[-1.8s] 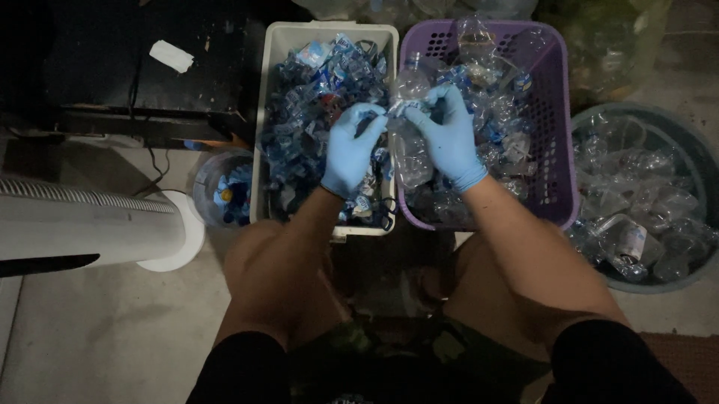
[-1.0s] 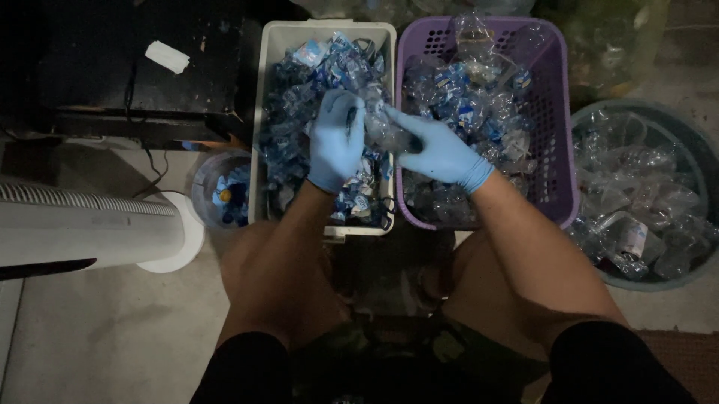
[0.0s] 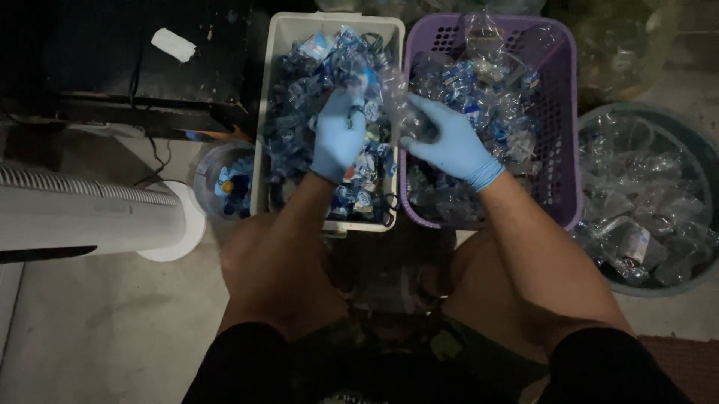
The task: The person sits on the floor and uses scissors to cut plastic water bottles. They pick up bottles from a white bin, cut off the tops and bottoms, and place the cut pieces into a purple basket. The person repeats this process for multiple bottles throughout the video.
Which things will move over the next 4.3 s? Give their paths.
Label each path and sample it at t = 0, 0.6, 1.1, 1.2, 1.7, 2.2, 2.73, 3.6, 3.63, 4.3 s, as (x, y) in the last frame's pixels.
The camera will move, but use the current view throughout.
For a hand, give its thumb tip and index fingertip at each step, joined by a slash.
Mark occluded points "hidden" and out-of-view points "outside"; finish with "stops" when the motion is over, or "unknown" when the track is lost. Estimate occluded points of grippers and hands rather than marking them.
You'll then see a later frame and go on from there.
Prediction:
clear plastic bottle: (395, 103) (407, 99) (379, 123) (372, 123) (367, 132) (368, 138) (375, 135) (514, 94) (523, 91) (683, 165)
blue and white bottle label: (361, 81) (311, 111) hidden hidden hidden hidden hidden hidden hidden hidden
left hand: (352, 106)/(359, 102) (344, 134)/(329, 119) (395, 103)/(380, 89) (383, 99)/(369, 88) (374, 99)/(364, 104) (366, 105)/(355, 105) (356, 124)/(359, 129) (442, 155)/(432, 135) (444, 168)/(439, 147) (448, 195)/(441, 201)
right hand: (403, 148)/(406, 100) (407, 143)/(419, 102) (365, 176)/(385, 122) (358, 177)/(379, 132) (349, 180)/(349, 160) (359, 173)/(363, 164) (375, 162)/(377, 159) (486, 144)/(523, 120) (499, 140)/(536, 119) (663, 161)/(665, 170)

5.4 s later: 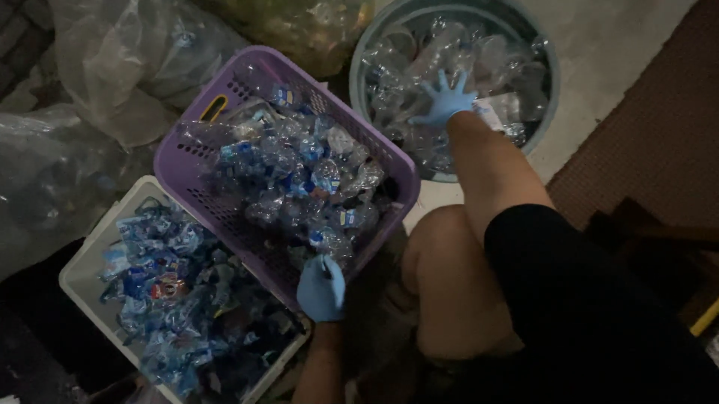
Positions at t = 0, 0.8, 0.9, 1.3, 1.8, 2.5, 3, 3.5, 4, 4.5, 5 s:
clear plastic bottle with blue neck: hidden hidden hidden hidden hidden (313, 160) (289, 200) (247, 273) (234, 283) (233, 251) (248, 236)
blue bottle cap: hidden hidden hidden hidden hidden hidden (307, 265) (223, 285) (132, 382) outside hidden
left hand: (324, 258)/(327, 265) (324, 261)/(327, 269) (324, 262)/(326, 270) (323, 264)/(325, 273) (323, 262)/(325, 270) (319, 256)/(321, 262) (317, 266)/(295, 254) (241, 280)/(218, 270) (145, 376)/(145, 368) outside outside
right hand: (408, 121)/(424, 81) (429, 108)/(433, 103) (407, 118)/(434, 114) (325, 184)/(327, 168) (341, 175)/(328, 164) (329, 166)/(324, 161) (305, 197)/(290, 183) (265, 289)/(239, 271) (250, 270)/(226, 258) (245, 231)/(230, 223) (254, 214)/(250, 213)

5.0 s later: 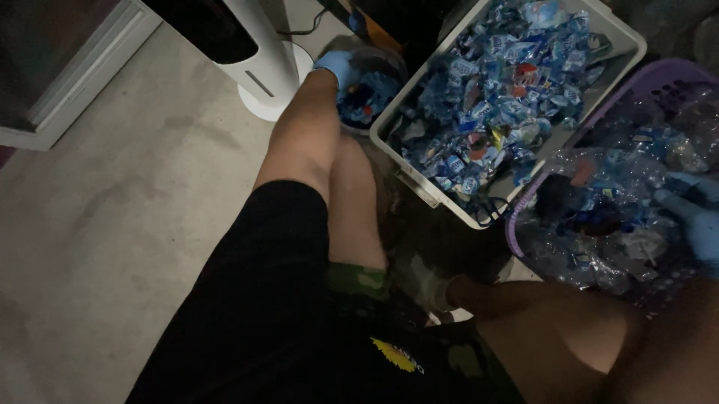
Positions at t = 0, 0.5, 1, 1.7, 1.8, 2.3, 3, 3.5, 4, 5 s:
clear plastic bottle with blue neck: (612, 174) (628, 165) (647, 174) (712, 164) outside outside outside (672, 147) (608, 154) (571, 75)
small red plastic scrap: (582, 173) (582, 173) (591, 158) (607, 230) (609, 239) (617, 277) (696, 340) hidden hidden hidden
left hand: (361, 78)/(359, 67) (515, 84)/(539, 60) (584, 171)/(624, 145) (562, 144)/(613, 142) (549, 154)/(584, 145) (623, 282)/(627, 278) (628, 280)/(638, 273) (545, 138)/(557, 98) (585, 192)/(611, 149) (599, 65)/(588, 30)
right hand: (657, 189)/(652, 182) (650, 187)/(665, 170) (671, 192)/(689, 180) outside outside outside outside (697, 152)/(706, 156) (644, 133)/(644, 140) (490, 199)/(497, 194)

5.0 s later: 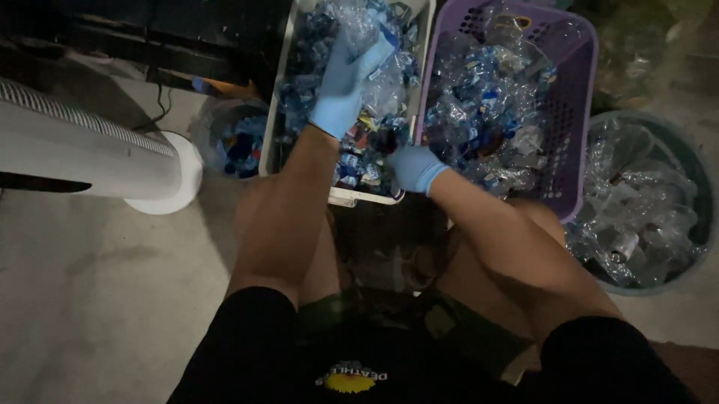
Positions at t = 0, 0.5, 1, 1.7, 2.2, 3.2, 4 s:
clear plastic bottle with blue neck: (371, 56) (357, 44) (352, 33) (353, 41) (356, 40) (375, 47) (432, 69)
black-handled scissors: (402, 168) (411, 147) (450, 92) (423, 109) (427, 99) (410, 158) (410, 158)
blue and white bottle label: (385, 40) (374, 30) (366, 19) (372, 30) (374, 28) (397, 64) (422, 69)
left hand: (380, 41)/(362, 17) (365, 38)/(352, 20) (364, 24)/outside (373, 36)/(359, 9) (371, 31)/(362, 14) (390, 53)/(383, 42) (411, 73)/(406, 59)
right hand: (389, 178)/(394, 171) (415, 169)/(408, 165) (461, 113)/(434, 96) (430, 118)/(418, 121) (437, 109)/(418, 99) (436, 80)/(430, 55) (451, 88)/(451, 37)

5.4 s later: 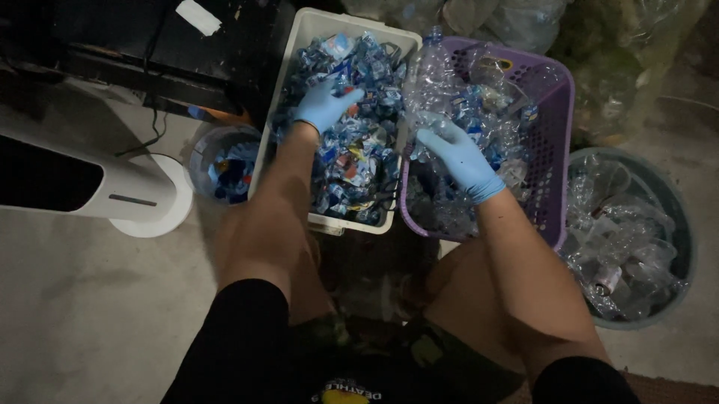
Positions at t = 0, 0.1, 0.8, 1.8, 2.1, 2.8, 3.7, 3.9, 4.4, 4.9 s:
clear plastic bottle with blue neck: (429, 92) (423, 95) (423, 98) (387, 115) (392, 119) (375, 129) (375, 126) (369, 133) (372, 124) (514, 110)
left hand: (361, 91)/(338, 79) (357, 84)/(338, 80) (335, 99)/(334, 71) (386, 80)/(412, 60) (410, 86)/(418, 76) (391, 104)/(374, 96) (385, 87)/(381, 98) (373, 106)/(368, 111) (355, 92)/(358, 94) (434, 203)/(442, 182)
right hand: (419, 131)/(414, 115) (417, 134)/(413, 119) (414, 139)/(417, 114) (390, 157)/(376, 144) (386, 164)/(378, 149) (372, 164)/(386, 149) (361, 163)/(378, 149) (372, 165)/(385, 138) (374, 153)/(387, 130) (525, 136)/(533, 131)

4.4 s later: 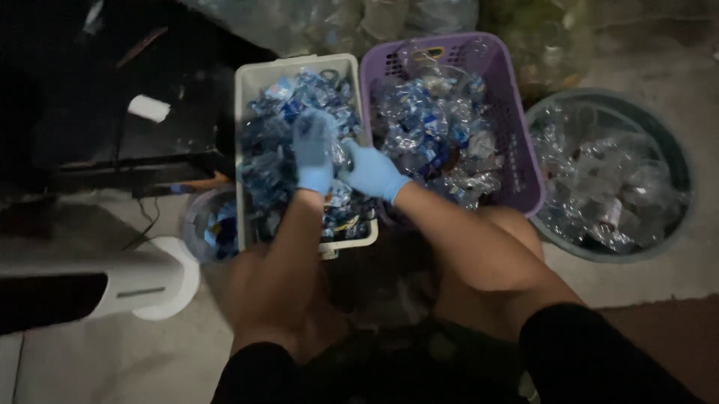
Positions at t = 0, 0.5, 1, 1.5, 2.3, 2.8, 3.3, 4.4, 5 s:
clear plastic bottle with blue neck: (337, 148) (458, 91) (554, 138) (552, 134) (552, 134) (552, 134) (552, 134) hidden hidden
left hand: (308, 126)/(311, 127) (413, 201)/(413, 179) (420, 219)/(419, 202) (415, 191)/(404, 200) (421, 193)/(414, 196) stops
right hand: (338, 175)/(344, 150) (467, 112)/(476, 106) (573, 130)/(570, 134) (621, 158)/(634, 170) (583, 145)/(612, 130) (579, 158)/(595, 136) (625, 157)/(642, 149) (544, 133)/(549, 116) (444, 124)/(470, 88)

